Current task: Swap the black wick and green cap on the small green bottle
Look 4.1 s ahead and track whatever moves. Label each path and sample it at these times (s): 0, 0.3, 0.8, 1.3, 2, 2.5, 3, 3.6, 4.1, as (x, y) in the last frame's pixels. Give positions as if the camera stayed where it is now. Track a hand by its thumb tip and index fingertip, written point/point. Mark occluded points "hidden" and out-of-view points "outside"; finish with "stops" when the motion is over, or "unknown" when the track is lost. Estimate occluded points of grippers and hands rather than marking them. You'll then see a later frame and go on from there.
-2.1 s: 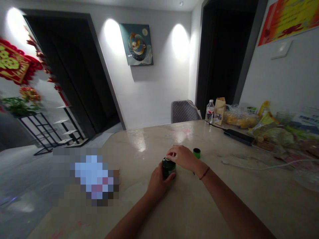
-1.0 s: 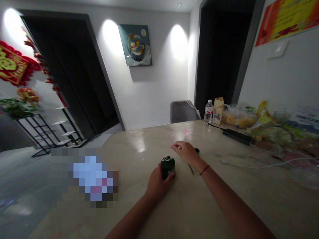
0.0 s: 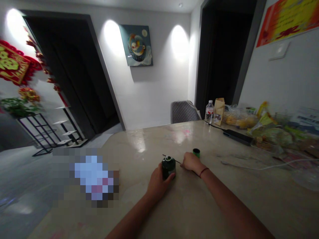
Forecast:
thin black wick stick: (178, 162) (183, 159) (184, 131) (182, 132) (177, 143) (172, 153) stops
left hand: (173, 174)/(166, 164) (173, 174)/(166, 164) (173, 174)/(166, 163) (173, 174)/(166, 163) (173, 174)/(166, 163) (173, 174)/(167, 163) (173, 174)/(167, 164) (173, 176)/(169, 165) (168, 178)/(164, 160)
right hand: (182, 166)/(183, 163) (186, 160)/(183, 159) (181, 140)/(181, 139) (177, 139)/(178, 140) (173, 147)/(174, 149) (171, 152)/(172, 155) (173, 157)/(173, 155) (170, 174)/(165, 160) (171, 176)/(167, 161)

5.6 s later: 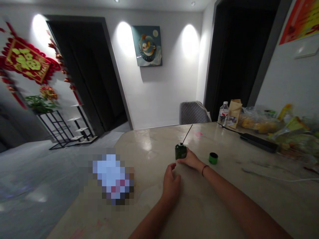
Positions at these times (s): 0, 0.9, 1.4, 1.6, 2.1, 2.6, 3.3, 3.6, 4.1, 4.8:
small green glass bottle: (181, 152) (180, 141) stops
thin black wick stick: (184, 141) (181, 131) stops
right hand: (178, 161)/(181, 150) (179, 149)/(181, 143) (179, 149)/(182, 142) (179, 149)/(182, 143) (178, 149)/(183, 140) (179, 149)/(183, 140) (180, 149)/(183, 140) (180, 149)/(183, 140) (179, 148)/(183, 139) (179, 150)/(187, 139)

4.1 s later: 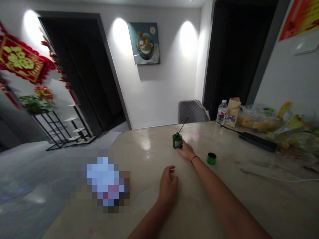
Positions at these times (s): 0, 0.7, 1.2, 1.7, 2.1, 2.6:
left hand: (174, 178)/(175, 167) (174, 177)/(175, 168) (174, 177)/(175, 167) (178, 179)/(175, 159) (168, 176)/(175, 159) (169, 172)/(166, 161)
right hand: (177, 149)/(181, 139) (177, 150)/(185, 139) (183, 158)/(187, 143) (200, 165)/(193, 150) (209, 166)/(193, 154) (206, 165)/(196, 156)

